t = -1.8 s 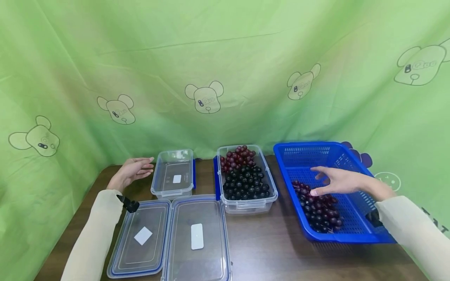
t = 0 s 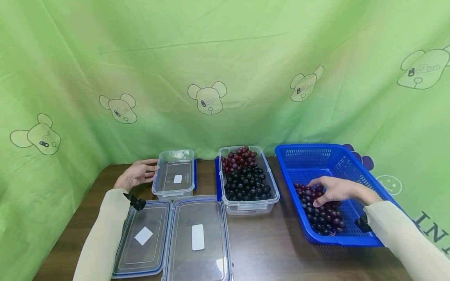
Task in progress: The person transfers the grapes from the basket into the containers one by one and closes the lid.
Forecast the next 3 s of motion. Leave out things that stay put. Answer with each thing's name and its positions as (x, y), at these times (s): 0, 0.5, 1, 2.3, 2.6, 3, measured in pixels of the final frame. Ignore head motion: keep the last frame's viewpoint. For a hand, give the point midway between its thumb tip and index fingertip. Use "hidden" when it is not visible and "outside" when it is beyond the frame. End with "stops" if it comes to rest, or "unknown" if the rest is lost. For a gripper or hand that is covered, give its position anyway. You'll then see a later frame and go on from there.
red grape bunch: (319, 204) (319, 203) (317, 201) (313, 160) (303, 153) hidden
right hand: (322, 196) (324, 194) (326, 194) (323, 153) (315, 146) unknown

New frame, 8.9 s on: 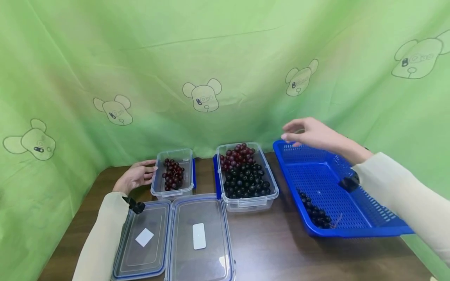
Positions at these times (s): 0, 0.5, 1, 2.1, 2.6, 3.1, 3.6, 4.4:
black grape bunch: (314, 212) (314, 212) (314, 212) (315, 212) (314, 206) (314, 183) (306, 163) hidden
right hand: (293, 134) (320, 175) (325, 194) (314, 199) (314, 195) (319, 174) (316, 153) unknown

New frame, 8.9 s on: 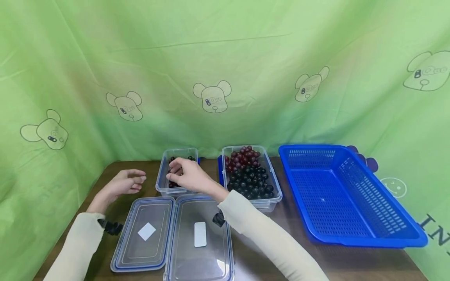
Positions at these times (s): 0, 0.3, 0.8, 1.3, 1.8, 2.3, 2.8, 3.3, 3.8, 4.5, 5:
small clear lid with diamond label: (146, 231) (146, 231) (146, 231) (144, 231) (141, 231) (140, 231) (136, 229) (128, 226) (126, 208) (159, 174) (175, 158)
left hand: (157, 177) (144, 198) (140, 217) (139, 217) (136, 217) (135, 219) (130, 219) (120, 213) (117, 194) (151, 170) (169, 153)
right hand: (180, 171) (178, 186) (173, 201) (177, 211) (176, 224) (174, 226) (170, 229) (164, 224) (166, 204) (192, 165) (207, 154)

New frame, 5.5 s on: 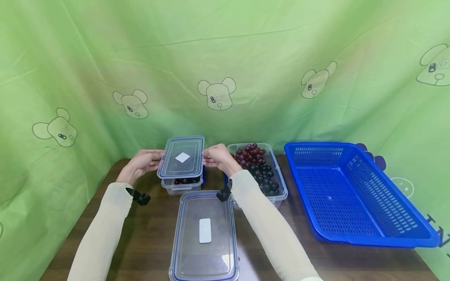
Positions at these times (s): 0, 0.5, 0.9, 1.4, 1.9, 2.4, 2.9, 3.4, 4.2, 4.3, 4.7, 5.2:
small clear lid with diamond label: (182, 157) (182, 158) (180, 155) (179, 146) (177, 137) (173, 143) (179, 153) (182, 156) (182, 161) stops
left hand: (178, 154) (179, 155) (176, 150) (173, 143) (168, 138) (166, 145) (171, 150) (177, 155) (180, 162) stops
right hand: (213, 155) (213, 156) (212, 154) (210, 143) (210, 135) (210, 143) (208, 151) (210, 155) (209, 161) (209, 162) (209, 163) (212, 164)

